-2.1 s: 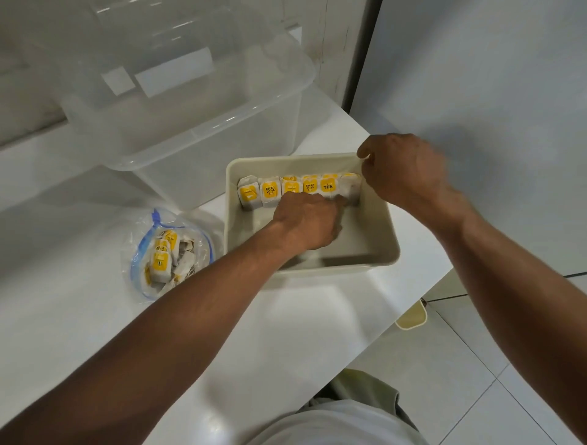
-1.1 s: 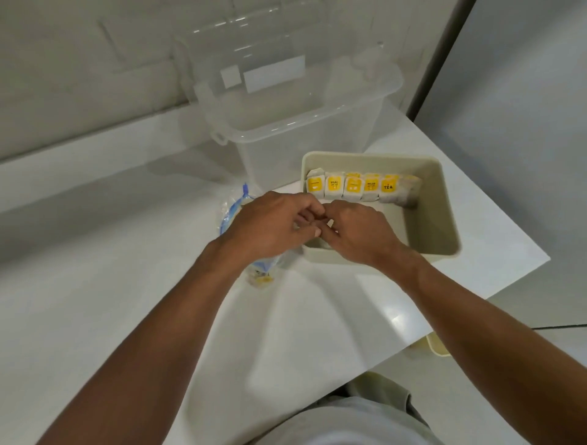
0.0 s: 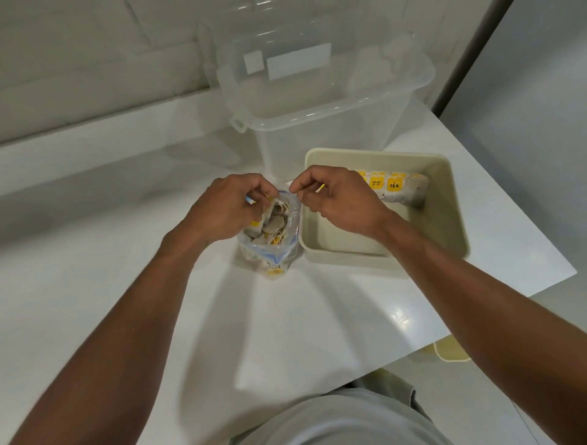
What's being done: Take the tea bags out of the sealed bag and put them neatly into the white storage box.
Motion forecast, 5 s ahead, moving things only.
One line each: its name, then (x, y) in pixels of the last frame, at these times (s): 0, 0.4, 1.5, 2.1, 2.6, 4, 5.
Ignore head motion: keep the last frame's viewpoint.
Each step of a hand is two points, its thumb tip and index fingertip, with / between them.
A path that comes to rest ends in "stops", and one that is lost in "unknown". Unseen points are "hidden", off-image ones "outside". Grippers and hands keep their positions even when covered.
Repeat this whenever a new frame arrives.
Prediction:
tea bag with yellow tag: hidden hidden (274, 204) (273, 190) (277, 188) (286, 175) hidden
tea bag with yellow tag: hidden hidden (278, 189) (293, 187) (293, 179) (319, 177) (339, 202)
left hand: (264, 204)/(275, 197) (272, 208)/(254, 212) (270, 205)/(263, 193) (263, 183)/(263, 185) (269, 179)/(267, 179) (285, 170)/(286, 167) (316, 176)/(321, 180)
right hand: (301, 193)/(293, 191) (292, 194)/(283, 192) (284, 192)/(276, 193) (294, 184)/(292, 185) (292, 173)/(292, 177) (326, 175)/(322, 170) (344, 199)/(348, 194)

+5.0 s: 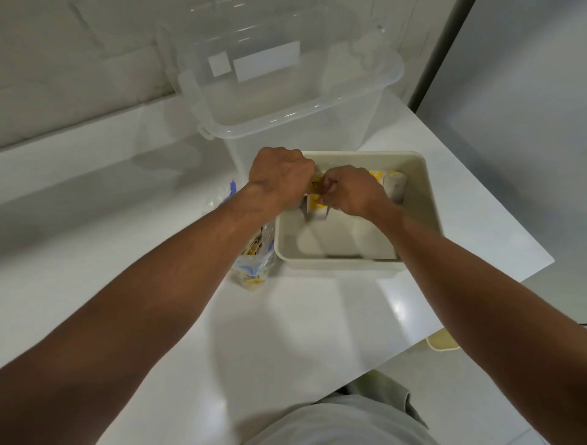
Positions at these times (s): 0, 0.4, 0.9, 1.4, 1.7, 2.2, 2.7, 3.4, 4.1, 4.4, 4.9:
clear zip bag with blue seal: (249, 246) (249, 246) (249, 246) (249, 246) (249, 246) (249, 246) (249, 246) (238, 246) (237, 241) stops
tea bag with yellow tag: (316, 206) (315, 197) (314, 193) stops
tea bag with yellow tag: hidden hidden hidden hidden hidden hidden hidden hidden (240, 218) (250, 216) (252, 219)
left hand: (290, 181)/(295, 184) (293, 167)/(294, 172) (315, 202)/(316, 207) (317, 220)/(316, 211) (314, 218)/(314, 213) (333, 214)/(328, 197) (271, 208)/(282, 186) (225, 219)/(232, 216) (237, 204)/(236, 207) (221, 198)/(227, 201) (232, 196)/(237, 201)
right hand: (321, 202)/(324, 197) (321, 186)/(324, 180) (334, 192)/(333, 196) (330, 215)/(320, 209) (330, 205)/(321, 203) (322, 203)/(323, 199) (311, 204)/(308, 194) (251, 227)/(243, 217) (232, 230)/(248, 206) (254, 210)/(252, 209) (252, 212)/(252, 202)

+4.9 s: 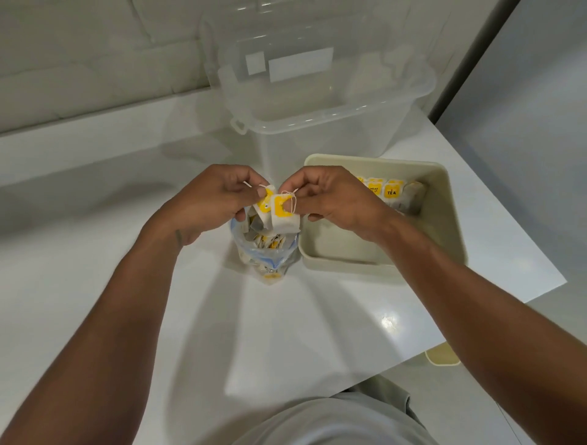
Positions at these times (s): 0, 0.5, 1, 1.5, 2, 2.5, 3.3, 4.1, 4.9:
tea bag with yellow tag: (263, 206) (305, 191) (353, 200) (356, 211) (357, 196) (357, 190) stops
tea bag with yellow tag: (285, 212) (339, 190) (379, 212) (377, 212) (374, 200) stops
left hand: (264, 189)/(268, 194) (297, 187)/(308, 180) (349, 192)/(353, 191) (357, 199)/(359, 199) (351, 179)/(354, 177) (354, 223)/(347, 220) (377, 224)/(369, 198) (289, 197)/(302, 185) (280, 226)/(267, 223)
right hand: (283, 206)/(283, 196) (338, 185)/(343, 179) (389, 207)/(388, 207) (383, 205)/(383, 206) (385, 189)/(382, 186) (379, 214)/(376, 208) (372, 210)/(372, 203) (333, 191)/(327, 185) (289, 212)/(279, 209)

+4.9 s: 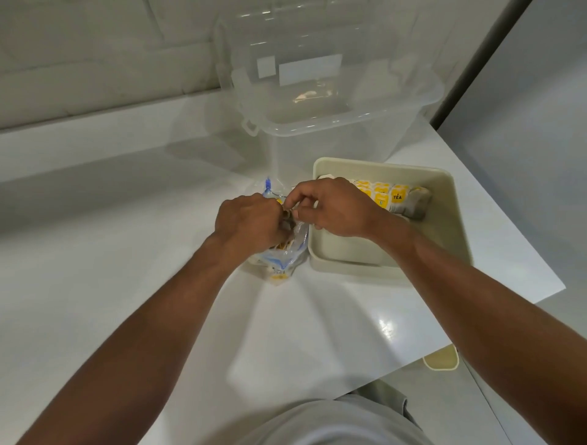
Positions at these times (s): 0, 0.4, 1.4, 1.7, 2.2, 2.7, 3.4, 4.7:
clear zip bag with blue seal: (279, 237) (278, 235) (279, 237) (278, 236) (278, 238) (275, 223) stops
white tea bag: hidden hidden (288, 210) (288, 210) (285, 213) (288, 207) (290, 211) (341, 192)
tea bag with yellow tag: hidden hidden hidden hidden hidden (269, 214) (269, 209) (315, 180)
left hand: (289, 227)/(275, 224) (277, 217)/(280, 219) (271, 219)/(271, 213) (277, 221)/(269, 214) (278, 227)/(271, 216) (263, 205)/(265, 205) (273, 199)/(275, 197) (316, 172)/(318, 169)
right hand: (299, 214)/(289, 210) (299, 215)/(291, 210) (299, 205)/(302, 206) (298, 204)/(301, 204) (295, 205)/(297, 206) (298, 203)/(300, 204) (286, 207)/(294, 205) (349, 187)/(350, 179)

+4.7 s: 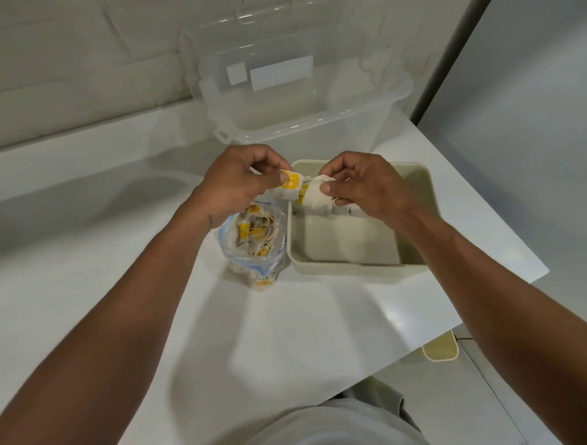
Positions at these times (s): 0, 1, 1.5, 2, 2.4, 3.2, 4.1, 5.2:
white tea bag: (317, 194) (398, 200) (395, 204) (394, 203) (393, 203) (398, 200) stops
tea bag with yellow tag: (288, 184) (383, 204) (379, 202) stops
left hand: (288, 176)/(289, 173) (381, 198)/(382, 198) (373, 192)/(376, 189) (374, 189)/(372, 187) (371, 188)/(369, 185) (369, 236)/(361, 233) (375, 228)/(378, 206) (248, 240)/(259, 230)
right hand: (323, 189)/(323, 180) (417, 189)/(411, 193) (423, 193)/(425, 199) (424, 183)/(416, 186) (427, 194)/(420, 187) (389, 224)/(387, 222) (382, 216)/(385, 204) (276, 222)/(263, 220)

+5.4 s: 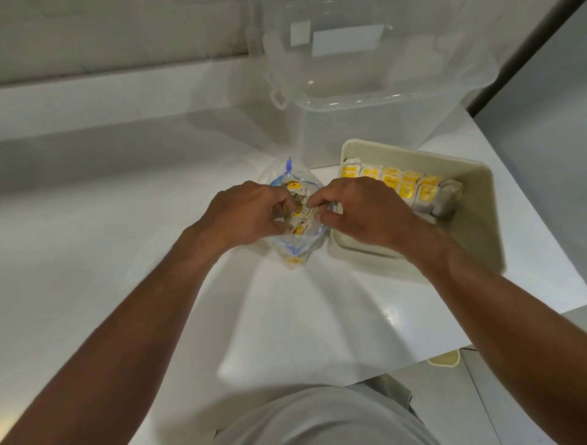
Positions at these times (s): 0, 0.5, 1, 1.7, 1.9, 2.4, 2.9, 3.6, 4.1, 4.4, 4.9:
white tea bag: hidden hidden (287, 215) (308, 203) (314, 202) (317, 200) (302, 200) (344, 191) (393, 183) (388, 189) (378, 193)
tea bag with yellow tag: hidden hidden hidden hidden (288, 210) (286, 201) (285, 193) (310, 183) (365, 179) (358, 185) (356, 185)
left hand: (289, 225)/(294, 209) (274, 232)/(278, 221) (289, 212)/(282, 193) (281, 217)/(284, 212) (284, 227)/(277, 217) (282, 192)/(290, 192) (288, 178)/(291, 183) (311, 177)/(317, 166) (365, 176)/(370, 167) (355, 168)/(363, 168) (352, 167)/(360, 171)
right hand: (318, 211)/(307, 206) (315, 233)/(324, 234) (302, 219)/(291, 186) (314, 204)/(308, 177) (317, 202)/(314, 194) (320, 196)/(316, 191) (307, 201)/(312, 190) (352, 181)/(349, 180) (402, 177)/(401, 176) (395, 182)/(400, 180) (386, 187)/(387, 183)

